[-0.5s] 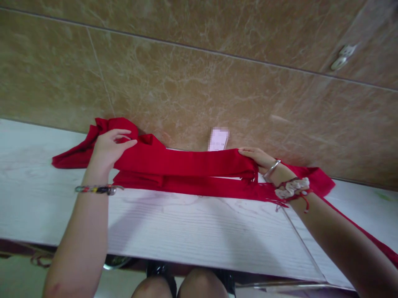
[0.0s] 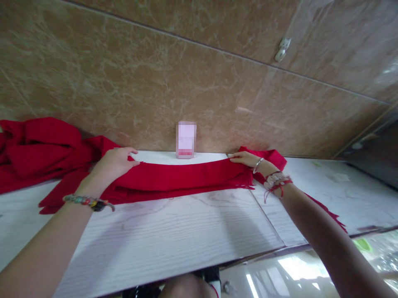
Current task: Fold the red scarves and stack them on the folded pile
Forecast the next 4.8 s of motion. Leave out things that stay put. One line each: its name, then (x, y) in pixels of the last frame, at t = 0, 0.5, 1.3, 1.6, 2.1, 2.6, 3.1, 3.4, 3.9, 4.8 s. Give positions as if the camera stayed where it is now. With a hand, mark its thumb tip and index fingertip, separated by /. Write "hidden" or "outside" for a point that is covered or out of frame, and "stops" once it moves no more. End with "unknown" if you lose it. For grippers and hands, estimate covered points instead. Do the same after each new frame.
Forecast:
long red fringed scarf: (159, 178) (150, 183) (162, 183) (165, 184) (162, 184) (160, 184) (160, 184) (161, 185) (160, 181) (157, 185)
left hand: (136, 160)/(135, 154) (134, 163)/(136, 164) (217, 190)/(220, 180) (217, 188)/(217, 180) (215, 186)/(216, 179) (214, 188)/(219, 182) (219, 194)/(222, 185) (217, 192)/(221, 185) (201, 187)/(209, 183) (206, 189)/(212, 187)
right hand: (228, 161)/(227, 162) (223, 172)/(221, 168) (237, 180)/(229, 182) (245, 183)/(236, 180) (233, 180)/(227, 181) (236, 183)/(230, 185) (250, 183)/(242, 185) (240, 183)/(234, 184) (246, 179)/(240, 181) (231, 178)/(225, 179)

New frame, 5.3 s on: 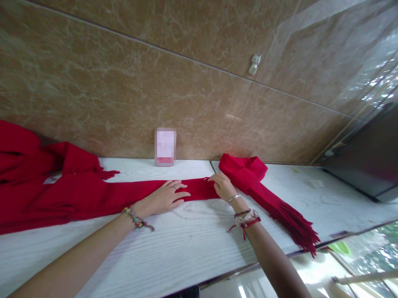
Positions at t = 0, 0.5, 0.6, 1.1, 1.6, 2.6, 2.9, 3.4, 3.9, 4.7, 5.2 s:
left hand: (183, 200)/(190, 196) (184, 200)/(190, 196) (183, 200)/(190, 196) (183, 201)/(190, 196) (183, 201)/(190, 196) (178, 199)/(183, 193) (169, 197)/(172, 192) (164, 196)/(168, 196) (159, 190)/(166, 190) (169, 210)/(177, 196) (163, 202)/(171, 189)
right hand: (216, 183)/(207, 183) (215, 183)/(205, 182) (214, 185)/(204, 183) (215, 185)/(205, 183) (219, 183)/(212, 183) (216, 181)/(212, 179) (206, 186)/(200, 185) (200, 194)/(194, 196) (206, 186)/(200, 187) (198, 198)/(189, 191) (204, 192)/(197, 193)

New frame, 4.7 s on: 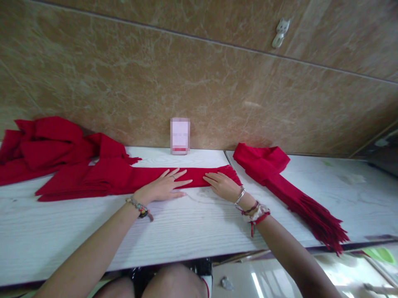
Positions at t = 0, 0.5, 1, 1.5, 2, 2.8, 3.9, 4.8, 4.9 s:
left hand: (184, 194)/(191, 182) (178, 186)/(186, 176) (178, 185)/(186, 176) (182, 190)/(190, 181) (179, 182)/(180, 172) (174, 181)/(176, 171) (173, 179)/(175, 170) (172, 177)/(174, 169) (170, 176)/(173, 168)
right hand: (211, 186)/(202, 178) (217, 180)/(210, 181) (218, 177)/(211, 179) (223, 181)/(213, 180) (237, 179)/(229, 181) (231, 174)/(226, 174) (232, 174)/(227, 175) (230, 171)/(223, 168) (222, 170)/(216, 164)

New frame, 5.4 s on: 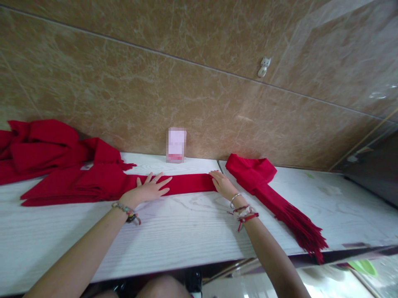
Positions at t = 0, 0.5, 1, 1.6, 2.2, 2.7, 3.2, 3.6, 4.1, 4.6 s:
right hand: (213, 179)/(207, 175) (214, 180)/(207, 177) (216, 180)/(214, 177) (217, 179)/(215, 174) (217, 177)/(217, 172) (206, 186)/(204, 175) (174, 189)/(173, 177) (174, 188)/(173, 177) (188, 179)/(183, 175) (191, 175)/(186, 173)

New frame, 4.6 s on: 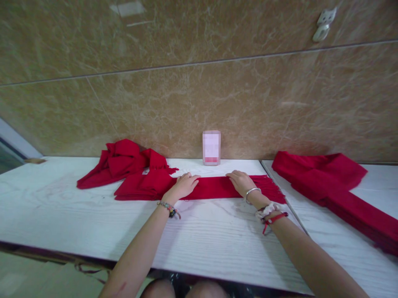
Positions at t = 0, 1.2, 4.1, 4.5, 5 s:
long red fringed scarf: (185, 188) (185, 188) (180, 200) (169, 201) (165, 201)
left hand: (196, 180)/(199, 177) (199, 188)/(193, 179) (60, 189)/(59, 187) (68, 212)/(82, 195) (45, 205)/(54, 188)
right hand: (230, 178)/(225, 177) (236, 181)/(225, 177) (208, 215)/(200, 205) (186, 211)/(179, 198) (173, 215)/(165, 205)

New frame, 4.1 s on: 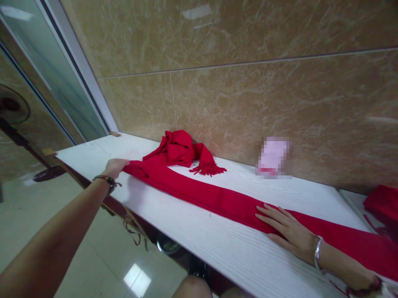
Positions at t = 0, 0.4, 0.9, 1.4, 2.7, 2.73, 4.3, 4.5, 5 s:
long red fringed scarf: (230, 204) (219, 201) (213, 199) (214, 199) (206, 196) (207, 197) (211, 197) stops
left hand: (134, 160)/(132, 158) (138, 181)/(146, 169) (124, 170)/(130, 158) (126, 169)/(128, 161) (117, 161)/(123, 164) (119, 161)/(125, 163) (137, 173)/(143, 168) (148, 180)/(154, 174) (151, 183)/(165, 181)
right hand: (265, 233)/(252, 217) (240, 219)/(231, 201) (222, 216)/(213, 202) (224, 216)/(215, 203) (201, 208)/(193, 199) (201, 207)/(193, 199) (201, 206)/(192, 199) (200, 201)/(193, 197) (215, 201)/(203, 197)

